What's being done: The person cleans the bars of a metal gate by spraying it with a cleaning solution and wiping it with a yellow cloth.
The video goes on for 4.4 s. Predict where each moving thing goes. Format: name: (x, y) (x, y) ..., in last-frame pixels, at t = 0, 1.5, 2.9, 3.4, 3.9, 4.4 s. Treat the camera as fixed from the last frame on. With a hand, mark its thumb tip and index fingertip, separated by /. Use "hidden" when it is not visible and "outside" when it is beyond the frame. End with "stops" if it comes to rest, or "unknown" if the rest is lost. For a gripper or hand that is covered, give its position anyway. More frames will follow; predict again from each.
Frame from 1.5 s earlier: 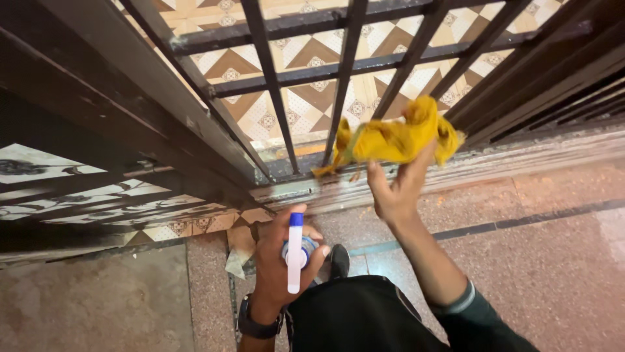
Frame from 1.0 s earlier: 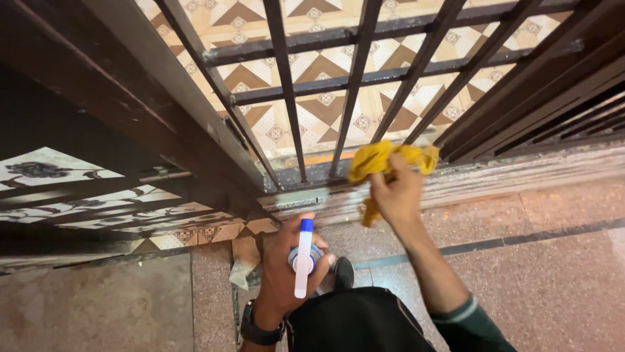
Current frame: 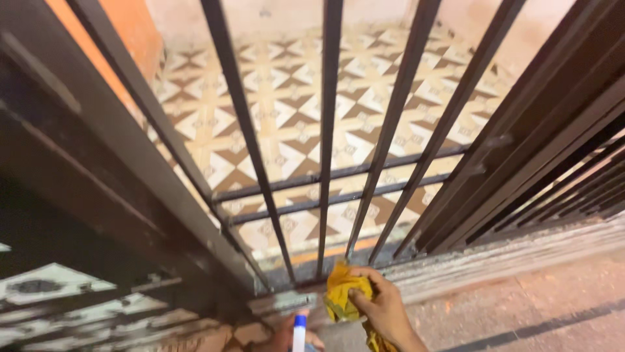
yellow cloth: (347, 292) (379, 178) (393, 186) (385, 182) (429, 174) (446, 176)
spray bottle with white head and blue nozzle: (300, 338) (314, 337) (317, 339) (323, 336) (321, 339) (331, 340)
left hand: (318, 344)/(312, 310) (339, 346)/(321, 303) (341, 341)/(318, 300) (343, 339)/(329, 293) (342, 345)/(328, 297) (348, 343)/(333, 297)
right hand: (349, 294)/(347, 274) (377, 189)/(398, 156) (402, 205)/(408, 170) (389, 198)/(399, 157) (440, 184)/(460, 154) (417, 174)/(435, 149)

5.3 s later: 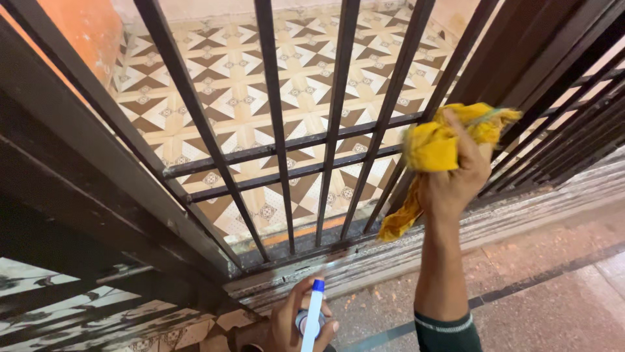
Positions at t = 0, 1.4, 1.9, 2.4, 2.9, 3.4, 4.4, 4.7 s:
yellow cloth: (445, 141) (418, 188) (413, 186) (365, 201) (364, 209) (319, 201) (343, 205) (312, 211)
spray bottle with white head and blue nozzle: (311, 320) (317, 316) (316, 312) (311, 309) (309, 312) (303, 314) (298, 314) (297, 314)
left hand: (332, 323)/(315, 276) (336, 316)/(317, 269) (336, 318)/(319, 269) (330, 309)/(312, 263) (331, 312)/(310, 266) (326, 316)/(305, 271) (321, 316)/(298, 272) (318, 318)/(294, 274)
right hand: (427, 132)/(459, 115) (406, 172)/(427, 159) (404, 178)/(412, 162) (351, 192)/(362, 174) (342, 205)/(364, 185) (305, 199)/(314, 179) (332, 201)/(345, 184) (296, 217)/(308, 193)

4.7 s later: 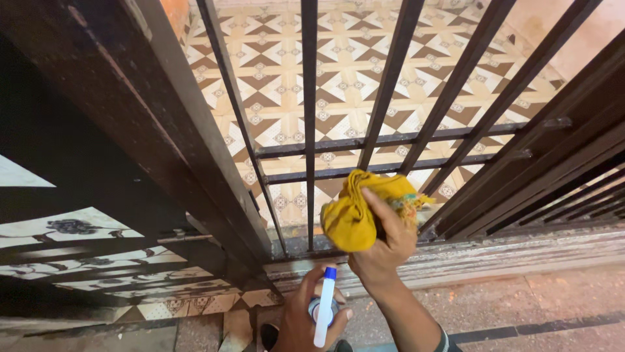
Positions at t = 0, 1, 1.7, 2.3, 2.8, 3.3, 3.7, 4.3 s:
yellow cloth: (361, 209) (329, 210) (325, 204) (304, 198) (293, 200) (324, 206) (302, 234) (290, 239)
spray bottle with white head and blue nozzle: (324, 308) (312, 310) (308, 313) (318, 308) (312, 306) (305, 302) (293, 313) (297, 324)
left hand: (345, 316)/(326, 268) (333, 314)/(312, 268) (329, 318)/(307, 273) (337, 316)/(318, 270) (334, 311)/(315, 265) (328, 306)/(306, 263) (315, 310)/(290, 270) (321, 312)/(309, 280)
right hand: (343, 212)/(360, 191) (326, 210)/(332, 175) (321, 201)/(345, 151) (304, 211)/(322, 155) (311, 213)/(313, 158) (319, 223)/(338, 166) (285, 261)/(306, 196) (278, 261)/(292, 168)

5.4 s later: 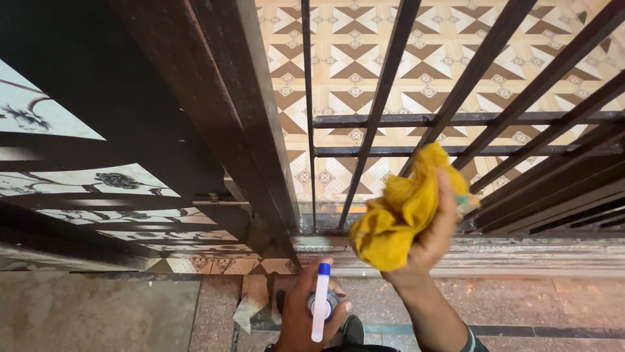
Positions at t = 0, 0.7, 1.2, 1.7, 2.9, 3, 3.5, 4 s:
yellow cloth: (404, 209) (386, 197) (391, 161) (383, 157) (362, 180) (377, 192) (426, 163) (405, 196)
spray bottle with white head and blue nozzle: (321, 303) (320, 307) (324, 307) (335, 304) (334, 301) (335, 304) (341, 303) (335, 304)
left hand: (346, 304)/(327, 260) (344, 308)/(328, 264) (348, 311)/(334, 265) (356, 310)/(342, 263) stops
right hand: (376, 206)/(447, 182) (358, 185)/(398, 140) (378, 195)/(392, 118) (376, 189)/(387, 120) (376, 186)/(375, 147) (367, 208)/(369, 172) (409, 163)/(439, 131) (388, 197)/(426, 138)

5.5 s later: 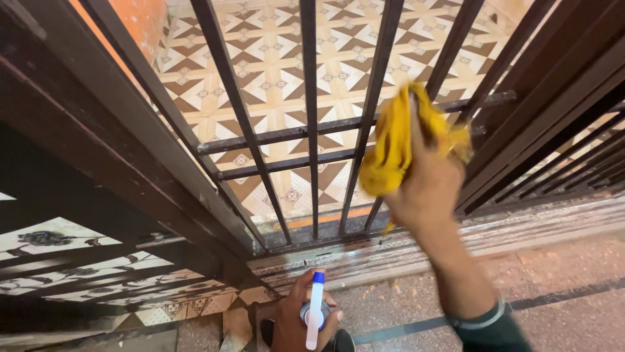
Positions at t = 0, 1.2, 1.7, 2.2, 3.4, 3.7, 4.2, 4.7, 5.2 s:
yellow cloth: (400, 139) outside (427, 141) (430, 164) (398, 226) (444, 183) (381, 214) (467, 229) (579, 32)
spray bottle with white head and blue nozzle: (314, 313) hidden hidden (311, 289) (340, 272) (330, 257) (370, 237) (434, 224) (410, 241)
right hand: (375, 154)/(409, 106) outside (393, 133)/(418, 105) (385, 177)/(398, 155) (384, 228)/(405, 213) (410, 182)/(460, 184) (354, 224)/(375, 218) (435, 230)/(461, 221) (502, 46)/(531, 6)

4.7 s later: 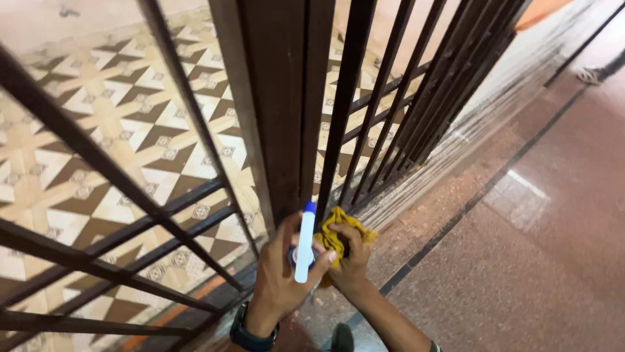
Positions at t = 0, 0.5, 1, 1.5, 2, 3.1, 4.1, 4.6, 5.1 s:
yellow cloth: (340, 233) (310, 72) (309, 173) (296, 230) (288, 170) (297, 230) (324, 248) (322, 249) (312, 183)
spray bottle with white head and blue nozzle: (304, 248) (288, 276) (279, 273) (294, 280) (271, 306) (291, 303) (295, 282) (278, 278) (274, 276)
left hand: (330, 255)/(305, 214) (312, 274)/(278, 233) (302, 270)/(279, 231) (313, 280)/(294, 238) (298, 298)/(270, 262) (310, 293)/(292, 254) (312, 281)/(290, 246) (298, 268)/(271, 237) (295, 265)/(267, 235)
right hand: (316, 245)/(333, 227) (263, 93)/(258, 60) (277, 185)/(298, 151) (280, 244)/(302, 211) (266, 173)/(296, 133) (280, 256)/(296, 213) (326, 243)/(319, 235) (327, 255)/(324, 231) (305, 202)/(315, 184)

